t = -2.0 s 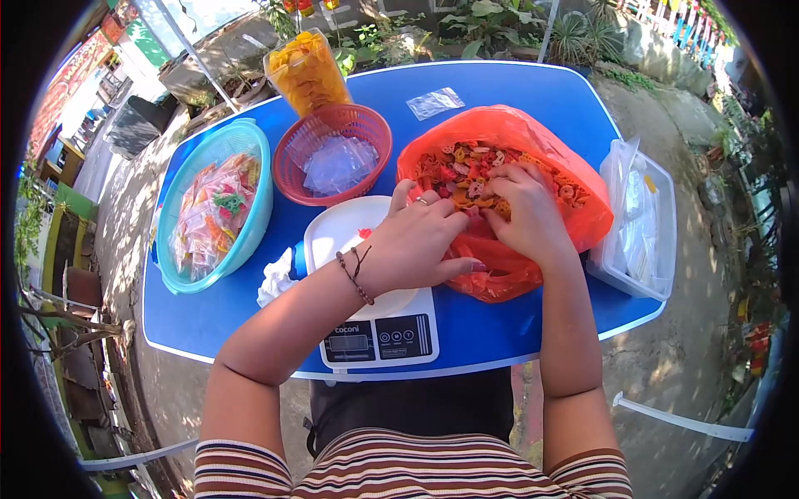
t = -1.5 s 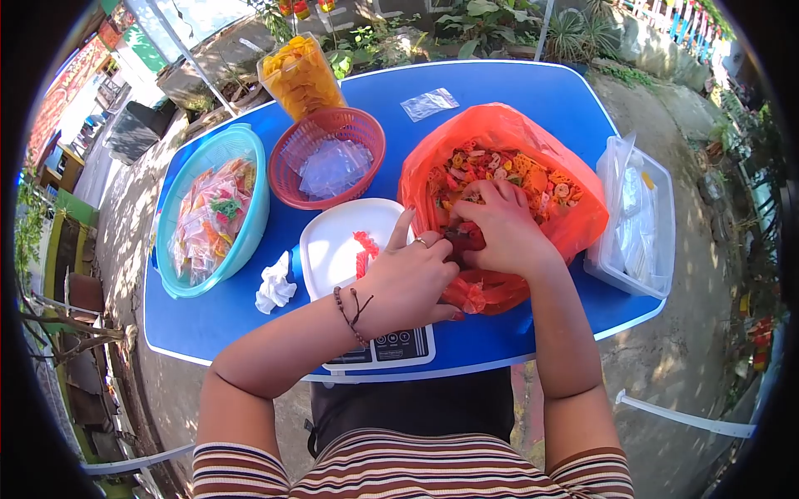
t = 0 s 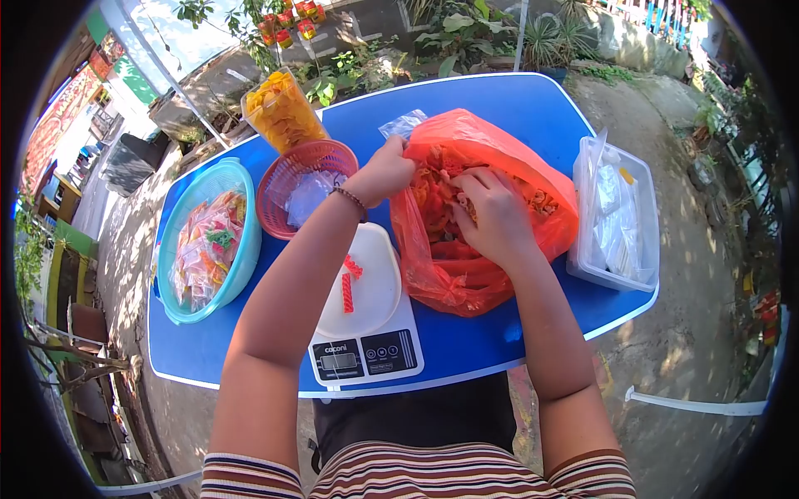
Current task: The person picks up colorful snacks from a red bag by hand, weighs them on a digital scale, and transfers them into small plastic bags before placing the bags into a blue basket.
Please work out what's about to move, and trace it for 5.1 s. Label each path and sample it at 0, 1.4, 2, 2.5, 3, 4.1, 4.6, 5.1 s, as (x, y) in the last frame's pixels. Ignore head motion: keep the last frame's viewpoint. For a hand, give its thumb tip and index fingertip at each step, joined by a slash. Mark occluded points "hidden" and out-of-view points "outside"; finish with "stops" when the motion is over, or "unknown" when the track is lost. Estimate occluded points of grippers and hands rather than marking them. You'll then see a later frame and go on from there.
left hand: (421, 162)/(414, 152) (460, 195)/(455, 185) (447, 199)/(453, 188) (441, 217)/(436, 209) (359, 251)/(361, 242) (451, 216)/(460, 209) (445, 191)/(459, 176) (412, 190)/(427, 169)
right hand: (461, 203)/(457, 183) (492, 213)/(492, 207) (476, 190)/(477, 183) (469, 191)/(468, 183) (398, 251)/(399, 248) (511, 179)/(501, 171) (496, 188)/(504, 183) (480, 193)/(482, 185)

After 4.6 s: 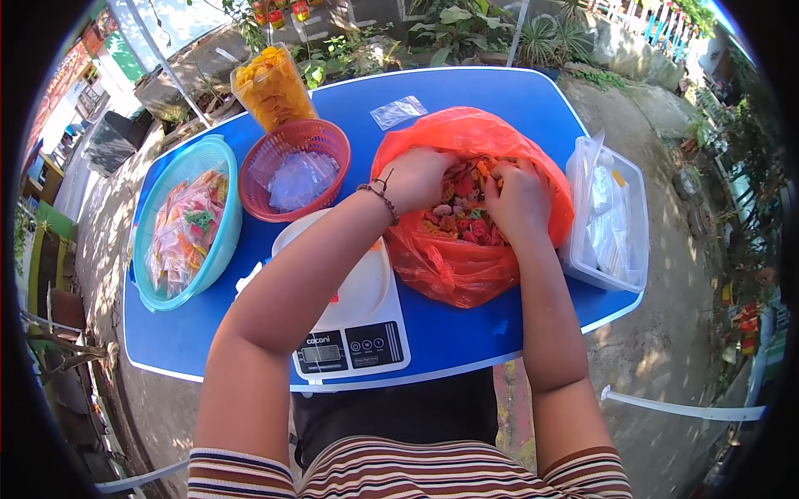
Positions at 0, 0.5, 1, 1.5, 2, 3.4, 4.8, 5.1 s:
left hand: (437, 180)/(452, 166) (403, 177)/(419, 157) (467, 169)/(474, 148) (446, 206)/(454, 190) (504, 250)/(518, 231) (343, 238)/(343, 225) (305, 263)/(302, 250) (305, 265)/(306, 251)
right hand: (490, 180)/(498, 175) (474, 184)/(477, 176) (546, 154)/(549, 149) (538, 159)/(540, 157) (527, 162)/(530, 161) (391, 243)/(389, 235) (412, 219)/(401, 214) (447, 194)/(438, 181)

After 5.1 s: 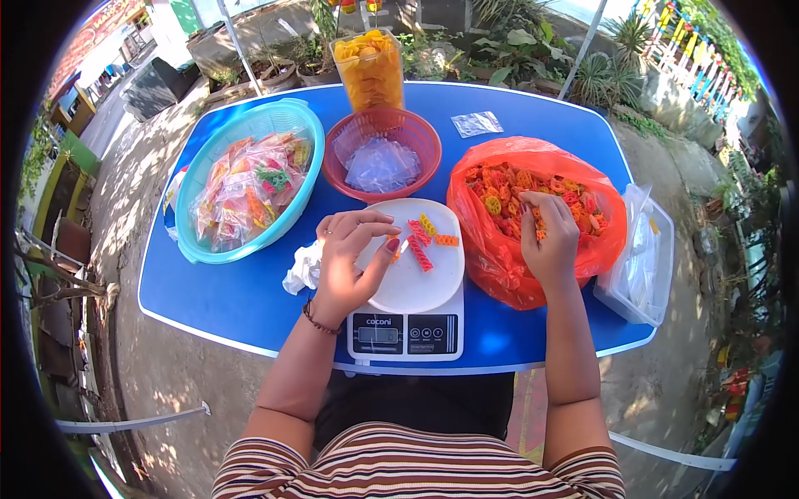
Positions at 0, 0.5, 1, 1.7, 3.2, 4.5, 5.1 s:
small clear zip bag: hidden hidden (388, 161) (351, 217) (358, 246) (361, 259) (368, 263)
long red spiral snack: (419, 254) (419, 254) (419, 254) (419, 254) (421, 244) (381, 248) (376, 257)
orange spiral snack: (395, 253) (377, 251) stops
left hand: (391, 246)/(395, 233) (366, 230)/(361, 196) (362, 229)/(360, 199) (351, 229)/(352, 214) (352, 223)/(356, 209) (387, 269)/(387, 245) (373, 252)/(386, 242)
right hand: (528, 210)/(525, 197) (427, 226)/(412, 218) (403, 155)/(400, 140) (438, 221)/(430, 204) (417, 237)/(402, 226) (407, 245)/(404, 241) (387, 260)/(390, 244)

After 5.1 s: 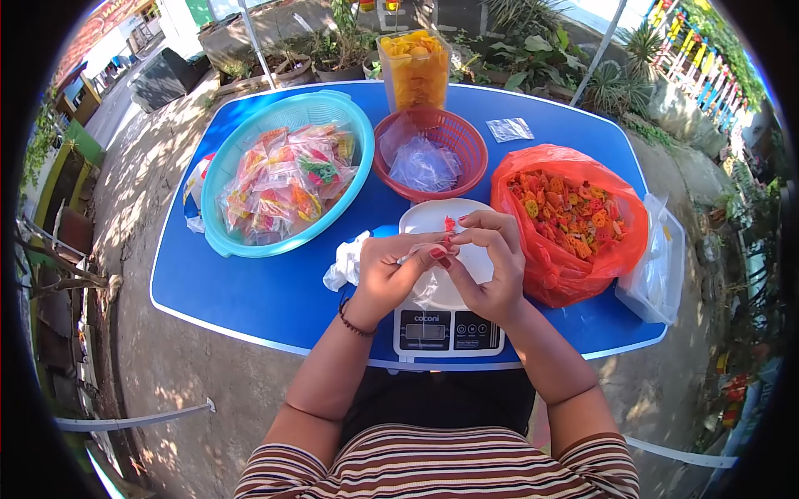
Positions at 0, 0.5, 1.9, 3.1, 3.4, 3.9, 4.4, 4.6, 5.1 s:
small clear zip bag: (431, 259) (436, 256) (427, 255) (395, 220) (406, 227) (403, 231) (413, 243) (412, 240) (420, 253)
long red spiral snack: (439, 253) (439, 265) hidden (391, 242) (397, 250) (397, 252) (405, 256) (408, 257) hidden
short red spiral snack: (449, 225) (449, 225) (460, 239) (402, 234) (409, 240) (409, 246) (415, 246) (418, 246) hidden
orange spiral snack: (434, 248) (434, 248) (434, 248) (434, 248) (447, 247) (454, 243) (464, 237) (469, 234) (482, 225)
left hand: (436, 249)/(446, 239) (432, 240)/(448, 227) (443, 258)/(433, 241) (379, 212)/(395, 199) (398, 215)/(409, 214) (405, 217)/(409, 211) (420, 232)/(417, 219) (418, 228)/(417, 214) (443, 257)/(434, 236)
right hand: (449, 257)/(455, 242) (461, 249)/(460, 241) (462, 250)/(470, 237) (450, 252)/(440, 237) (449, 253)/(447, 242) (458, 248)/(450, 230) (465, 251)/(453, 237) (464, 253)/(453, 241) (485, 234)/(506, 218)

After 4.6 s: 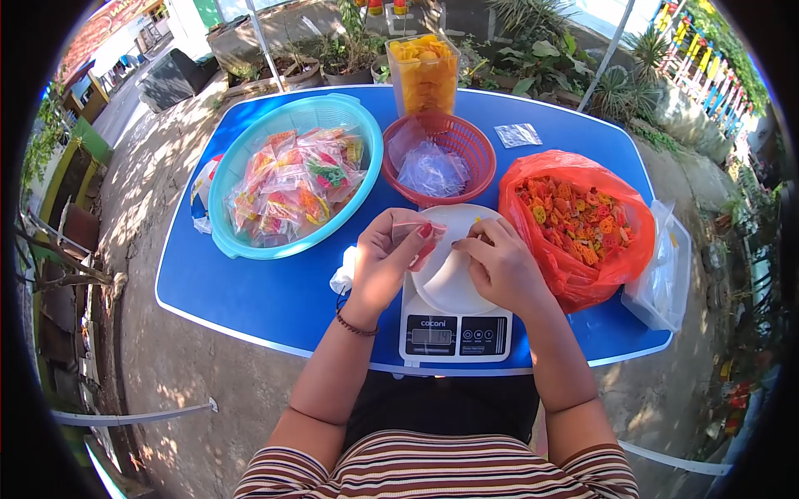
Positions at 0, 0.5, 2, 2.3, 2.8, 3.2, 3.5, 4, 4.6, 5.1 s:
small clear zip bag: (419, 245) (428, 258) (440, 260) (439, 269) (427, 249) (433, 259) (435, 259) (431, 251) (436, 265) (435, 255)
long red spiral snack: (416, 262) hidden hidden (439, 285) (426, 271) (429, 271) (432, 272) (436, 272) stops
yellow spiral snack: (477, 222) (477, 222) (477, 222) (477, 222) (469, 236) (473, 241) (449, 250) (431, 256) stops
orange spiral snack: (478, 239) (490, 232) (444, 262) (431, 279) (418, 264) (420, 265) (422, 265) stops
left hand: (426, 233)/(425, 218) (451, 262)/(442, 241) (440, 246)/(454, 234) (440, 243)/(456, 227) (417, 224)/(435, 212) (443, 256)/(441, 235) (453, 267)/(451, 240) (417, 223)/(438, 213) (450, 260)/(450, 249) (427, 231)/(439, 218)
right hand: (472, 259)/(460, 247) (493, 240)/(514, 223) (456, 264)/(462, 253) (462, 258)/(459, 247) (479, 242)/(472, 224) (480, 244)/(482, 232) (469, 259)/(465, 249) (506, 245)/(492, 227) (493, 237)/(497, 226) (490, 229)/(484, 210)

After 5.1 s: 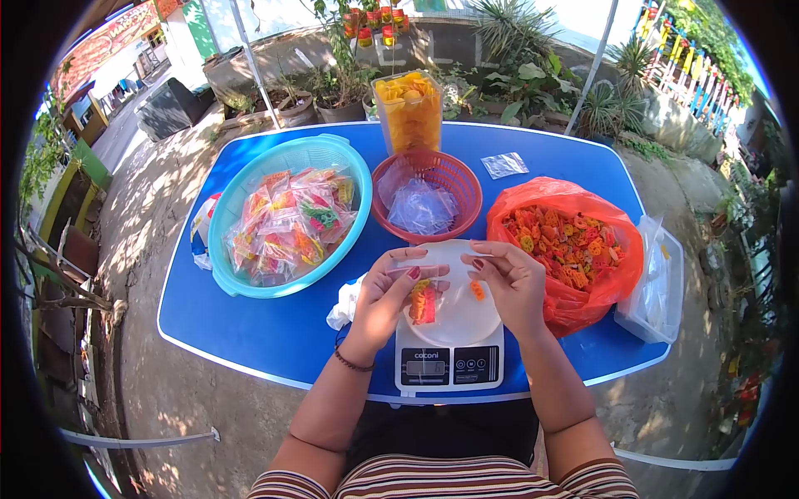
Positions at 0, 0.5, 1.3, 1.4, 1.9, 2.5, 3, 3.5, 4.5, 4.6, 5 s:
small clear zip bag: (423, 292) (422, 299) (429, 305) (429, 305) (433, 310) (438, 296) (430, 301) (289, 275) hidden hidden hidden
orange spiral snack: (477, 289) (475, 281) (449, 290) (448, 293) (445, 289) hidden hidden hidden hidden hidden hidden
orange spiral snack: (417, 303) hidden hidden hidden (424, 319) hidden hidden hidden hidden hidden hidden
left hand: (414, 270)/(426, 256) (433, 294)/(434, 279) (448, 310)/(434, 297) (449, 311)/(435, 295) (433, 285)/(447, 279) (432, 289)/(442, 273) (429, 293)/(425, 294) (269, 279)/(264, 273) (501, 371)/(518, 344) (510, 370)/(529, 343) (545, 314)/(560, 276)
right hand: (477, 263)/(470, 245) (482, 291)/(474, 274) (461, 293)/(461, 282) (459, 294)/(461, 284) (455, 295)/(459, 287) (454, 295)/(458, 283) (446, 302)/(452, 299) (319, 267)/(304, 255) (575, 247)/(572, 237) (587, 248)/(585, 239) (568, 268)/(564, 258)

